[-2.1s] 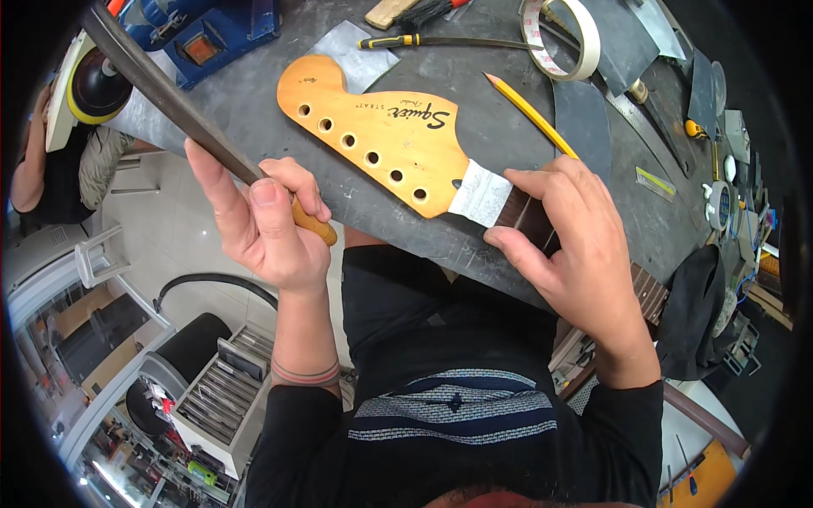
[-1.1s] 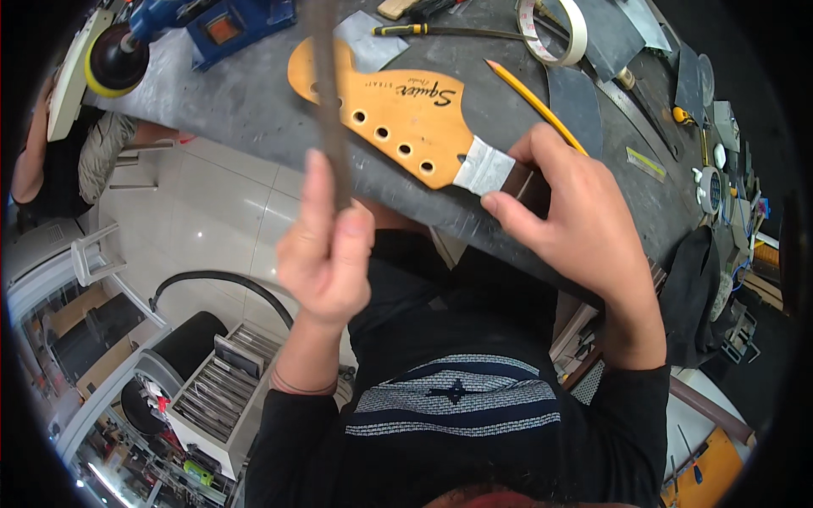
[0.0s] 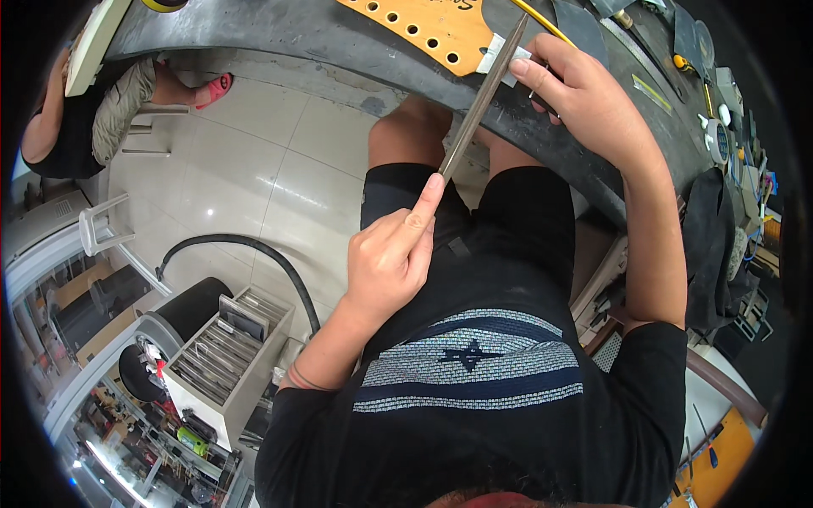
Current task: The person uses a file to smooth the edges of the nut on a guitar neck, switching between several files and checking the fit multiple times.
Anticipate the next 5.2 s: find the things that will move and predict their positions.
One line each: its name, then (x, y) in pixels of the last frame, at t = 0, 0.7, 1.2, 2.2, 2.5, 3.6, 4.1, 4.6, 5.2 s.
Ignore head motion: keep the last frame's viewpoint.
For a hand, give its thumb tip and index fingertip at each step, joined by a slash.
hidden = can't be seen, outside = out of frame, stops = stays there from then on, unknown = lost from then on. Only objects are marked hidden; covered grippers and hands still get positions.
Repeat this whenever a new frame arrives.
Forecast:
Squier guitar neck with taped nut: (495, 57) (497, 61) (491, 56) (487, 60) (499, 57) (489, 95) (500, 62) (504, 69) (494, 52)
long metal file with wooden handle: (471, 121) (453, 110) (470, 121) (485, 86) (455, 89) (379, 55) (401, 60) (446, 118) (468, 139)
left hand: (421, 217)/(435, 172) (424, 206)/(431, 152) (428, 216)/(437, 165) (439, 174)/(460, 114) (425, 187)/(433, 125) (374, 126)/(332, 48) (397, 146)/(371, 84) (417, 205)/(418, 168) (418, 236)/(428, 201)
right hand: (511, 61)/(527, 75) (510, 68)/(529, 67) (509, 62)/(529, 69) (511, 72)/(529, 61) (510, 64)/(525, 73) (501, 115)/(516, 98) (517, 80)/(520, 53) (508, 88)/(532, 61) (526, 59)/(530, 63)

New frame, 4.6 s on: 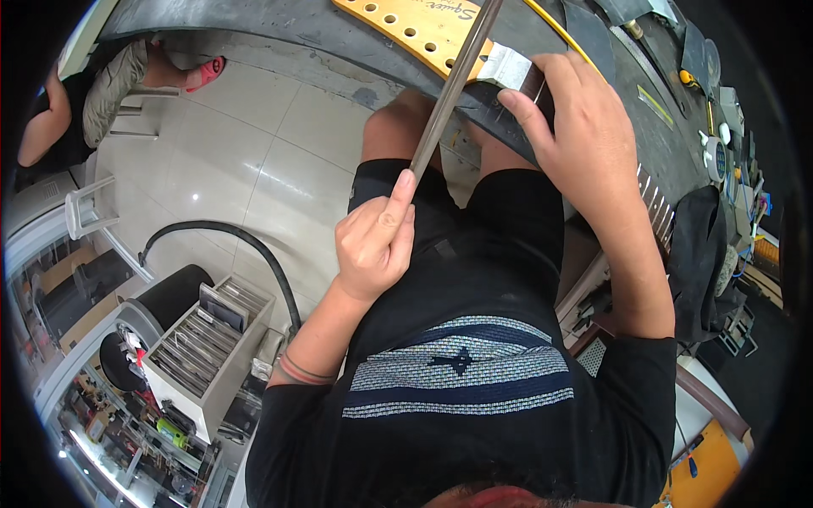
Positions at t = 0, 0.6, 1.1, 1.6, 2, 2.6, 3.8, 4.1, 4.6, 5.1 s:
Squier guitar neck with taped nut: (507, 67) (498, 49) (494, 54) (512, 64) (496, 37) (491, 52) (494, 45) (481, 67) (494, 32) (489, 44)
long metal file with wooden handle: (441, 114) (462, 137) (467, 122) (484, 88) (458, 128) (472, 108) (467, 122) (481, 96) (459, 122) (466, 115)
left hand: (404, 203)/(408, 165) (404, 235)/(417, 200) (414, 230)/(432, 181) (428, 198)/(454, 131) (411, 230)/(426, 188) (419, 221)/(441, 166) (416, 230)/(436, 182) (432, 197)/(451, 135) (409, 229)/(419, 185) (419, 223)/(439, 171)
right hand: (510, 87)/(538, 62) (532, 59)/(534, 64) (522, 68)/(541, 83) (514, 79)/(538, 86) (538, 39)/(532, 57) (521, 68)/(539, 76) (531, 59)/(536, 66) (504, 93)/(534, 89) (540, 41)/(529, 54) (524, 55)/(527, 61)

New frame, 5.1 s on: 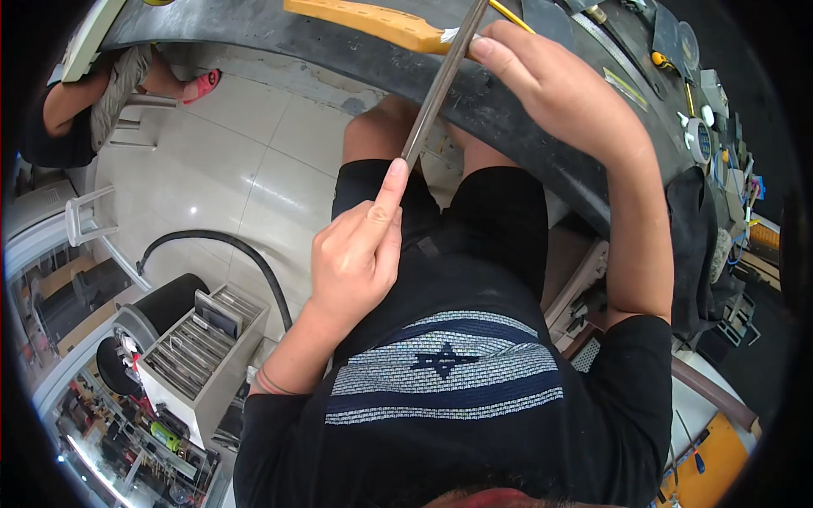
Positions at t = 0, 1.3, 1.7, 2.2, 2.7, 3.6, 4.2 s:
Squier guitar neck with taped nut: (448, 39) (444, 50) (459, 53) (457, 28) (462, 63) (454, 29) (460, 61)
long metal file with wooden handle: (431, 107) (434, 93) (430, 76) (429, 120) (445, 69) (432, 114) (441, 62)
left hand: (393, 213)/(405, 158) (392, 203)/(409, 143) (401, 175)/(411, 112) (389, 225)/(398, 178) (408, 166)/(425, 103) (392, 218)/(401, 170) (413, 150)/(426, 84)
right hand: (478, 45)/(488, 53) (466, 64)/(497, 66) (456, 75)/(495, 72) (492, 23)/(503, 49) (454, 84)/(494, 78) (493, 27)/(503, 51) (453, 82)/(492, 77)

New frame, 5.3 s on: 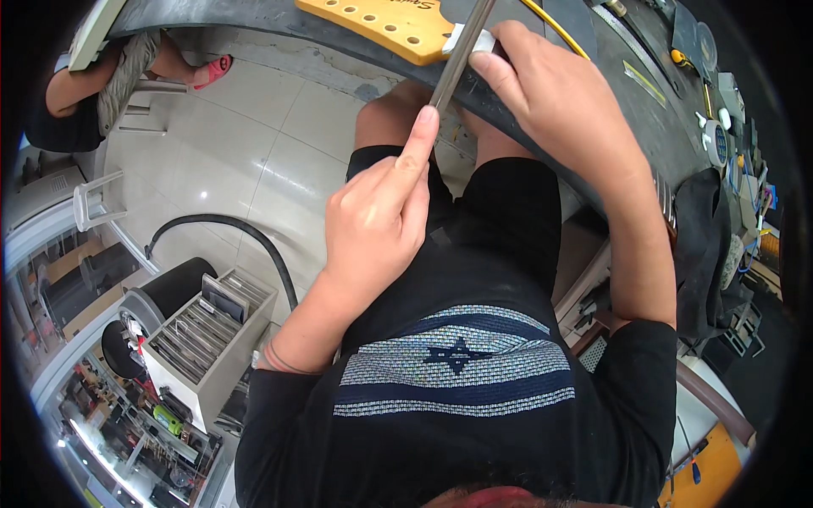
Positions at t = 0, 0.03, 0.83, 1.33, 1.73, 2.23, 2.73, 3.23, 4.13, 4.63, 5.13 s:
Squier guitar neck with taped nut: (455, 41) (455, 43) (474, 6) (458, 33) (470, 22) (466, 16) (474, 27) (462, 18) (467, 15) (479, 35) (470, 8)
long metal file with wooden handle: (452, 71) (455, 66) (447, 95) (451, 75) (420, 64) (443, 98) (436, 57) (447, 89) (443, 94) (448, 49) (440, 105)
left hand: (414, 171)/(431, 110) (416, 164)/(433, 102) (405, 201)/(417, 152) (414, 174)/(429, 109) (401, 168)/(401, 103) (404, 207)/(414, 156) (409, 160)/(415, 96) (407, 198)/(417, 143) (399, 200)/(412, 152) (415, 146)/(422, 82) (399, 207)/(407, 159)
right hand: (475, 60)/(512, 57) (470, 66)/(512, 63) (513, 1)/(525, 34) (481, 58)/(512, 50) (493, 36)/(518, 42) (507, 17)/(526, 38) (488, 42)/(513, 44) (503, 22)/(524, 43) (507, 15)/(525, 37) (482, 55)/(515, 56) (508, 8)/(526, 38)

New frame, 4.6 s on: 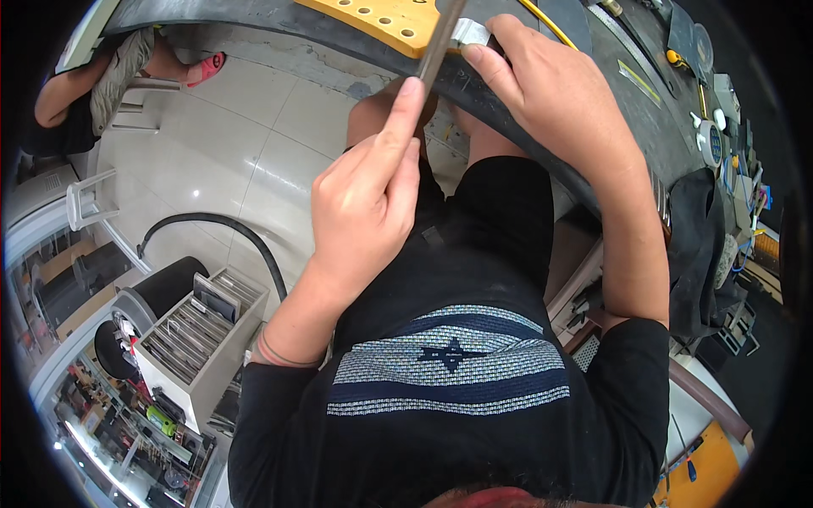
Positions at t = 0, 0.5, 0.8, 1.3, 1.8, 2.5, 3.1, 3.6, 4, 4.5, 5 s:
Squier guitar neck with taped nut: (470, 33) (461, 6) (451, 21) (460, 56) (466, 77) (477, 75) (467, 87) (457, 117) (460, 94) (464, 89) (464, 114)
long metal file with wooden handle: (438, 47) (430, 103) (434, 84) (324, 48) (277, 28) (301, 50) (264, 47) (248, 21) (251, 35) (256, 46) (260, 23)
left hand: (404, 144)/(411, 80) (389, 205)/(397, 157) (393, 194)/(407, 137) (334, 114)/(294, 50) (308, 92)/(255, 45) (321, 118)/(274, 64) (288, 103)/(253, 56) (284, 80)/(249, 37) (287, 102)/(249, 58) (298, 116)/(256, 72) (294, 86)/(258, 42)
right hand: (473, 53)/(506, 54) (500, 5)/(518, 36) (483, 28)/(516, 48) (462, 83)/(494, 60) (470, 90)/(483, 54) (474, 99)/(494, 53) (474, 110)/(495, 60) (485, 139)/(475, 55) (479, 121)/(476, 54) (478, 113)/(491, 50) (483, 129)/(501, 67)

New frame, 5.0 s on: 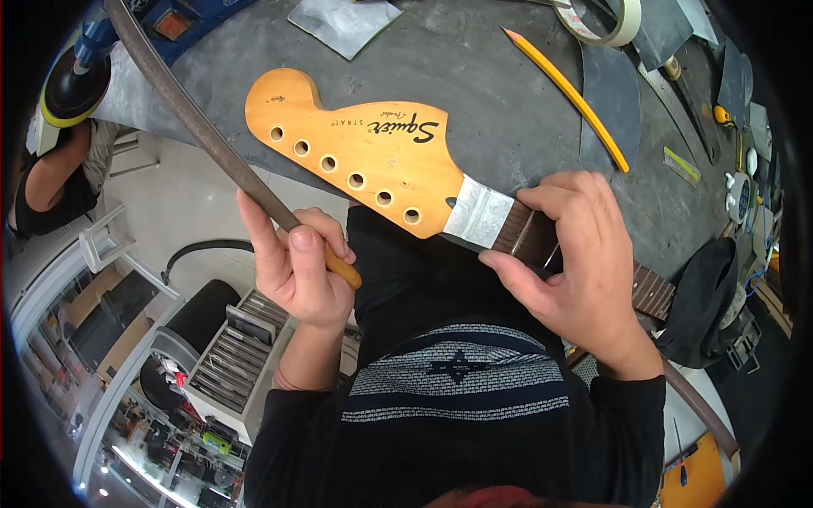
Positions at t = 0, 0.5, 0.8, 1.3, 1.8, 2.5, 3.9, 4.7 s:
Squier guitar neck with taped nut: (480, 213) (485, 184) (504, 117) (498, 66) (485, 71) (471, 118) (494, 152) (494, 152)
long metal file with wooden handle: (222, 154) (265, 165) (396, 194) (458, 209) (453, 212) (439, 200) hidden hidden
left hand: (291, 231)/(230, 181) (321, 251)/(259, 198) (385, 288)/(362, 258) (405, 300)/(412, 281) (412, 299)/(418, 284) (409, 288)/(403, 239) unknown
right hand: (500, 255)/(527, 198) (486, 241)/(510, 182) (510, 195)/(525, 146) (545, 135)/(531, 122) (530, 150)/(525, 118) (475, 207)/(519, 181) unknown

